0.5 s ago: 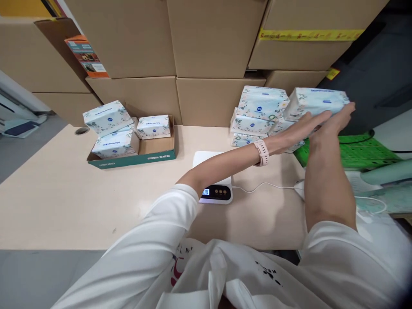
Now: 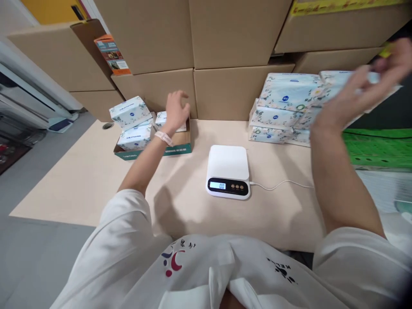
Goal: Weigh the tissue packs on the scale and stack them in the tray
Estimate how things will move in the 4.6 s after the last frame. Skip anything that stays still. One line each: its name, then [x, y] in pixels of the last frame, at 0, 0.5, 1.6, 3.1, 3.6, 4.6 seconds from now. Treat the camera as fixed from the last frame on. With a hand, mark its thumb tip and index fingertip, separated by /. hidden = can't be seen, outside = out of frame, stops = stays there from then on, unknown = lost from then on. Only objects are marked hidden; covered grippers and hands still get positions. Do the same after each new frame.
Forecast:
floral tissue pack: [169, 122] [172, 121] [181, 107] [309, 158] stops
left hand: [194, 106]/[191, 97] [180, 131]/[173, 112] unknown
right hand: [335, 76]/[360, 51] [216, 150]/[210, 148] [203, 113]/[200, 95] [275, 163]/[260, 154] [275, 162]/[256, 156] [266, 160]/[257, 155]

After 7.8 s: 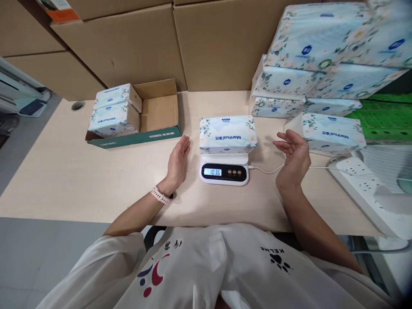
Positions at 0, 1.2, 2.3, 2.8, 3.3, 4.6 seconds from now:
floral tissue pack: [227, 135] [227, 135] [227, 135] [227, 135] [278, 114] [347, 108]
floral tissue pack: [113, 119] [113, 119] [113, 119] [113, 119] [113, 119] [122, 119]
right hand: [305, 144]/[285, 131] [312, 141]/[278, 137] [294, 147]/[265, 137] [273, 156]/[258, 133] [310, 149]/[320, 110] [179, 115]/[175, 117]

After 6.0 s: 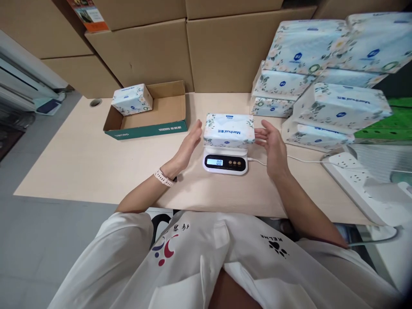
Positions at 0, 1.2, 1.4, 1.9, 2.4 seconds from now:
right hand: [273, 131]/[259, 123] [294, 129]/[270, 133] [291, 130]/[269, 134] [288, 131]/[267, 135] [289, 130]/[265, 137]

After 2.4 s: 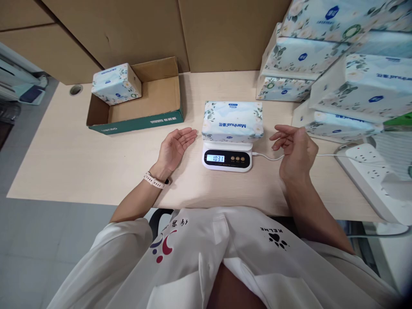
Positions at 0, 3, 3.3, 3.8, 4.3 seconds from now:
floral tissue pack: [117, 84] hidden [151, 82] [142, 35] hidden
right hand: [305, 123]/[274, 129] [240, 87]/[223, 95] [150, 59]/[161, 68] [163, 42]/[160, 29] unknown

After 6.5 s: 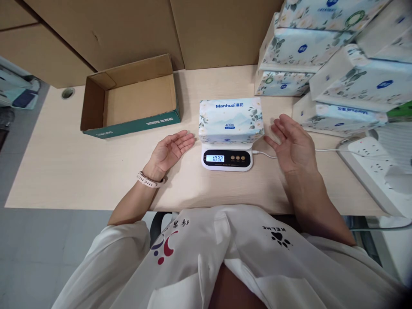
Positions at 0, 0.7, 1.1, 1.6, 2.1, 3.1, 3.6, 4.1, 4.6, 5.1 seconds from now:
floral tissue pack: [230, 120] [230, 120] [230, 120] [230, 120] [372, 57] outside stops
floral tissue pack: [328, 14] [328, 14] [328, 14] [328, 14] [328, 14] [328, 14] outside [250, 77] [226, 125] [226, 125]
left hand: [178, 134]/[186, 132] [179, 134]/[186, 132] [179, 134]/[186, 133] [171, 127]/[191, 118] [272, 148]/[278, 46] outside outside [226, 51]/[234, 41] [191, 121]/[199, 106] [177, 124]/[187, 120]

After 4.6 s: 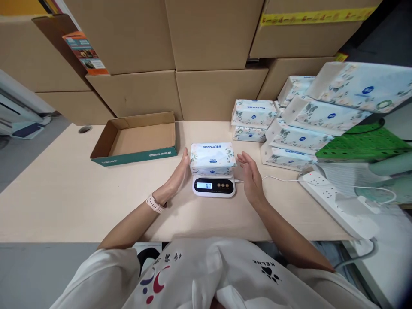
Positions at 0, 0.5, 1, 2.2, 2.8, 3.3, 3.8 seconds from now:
left hand: [188, 154]/[194, 145] [176, 156]/[184, 154] [177, 155]/[186, 152] [180, 156]/[190, 153] unknown
right hand: [245, 163]/[239, 152] [256, 157]/[243, 154] [257, 157]/[242, 155] [259, 157]/[241, 156] [259, 158]/[241, 156] [257, 161]/[243, 156] [230, 162]/[227, 151]

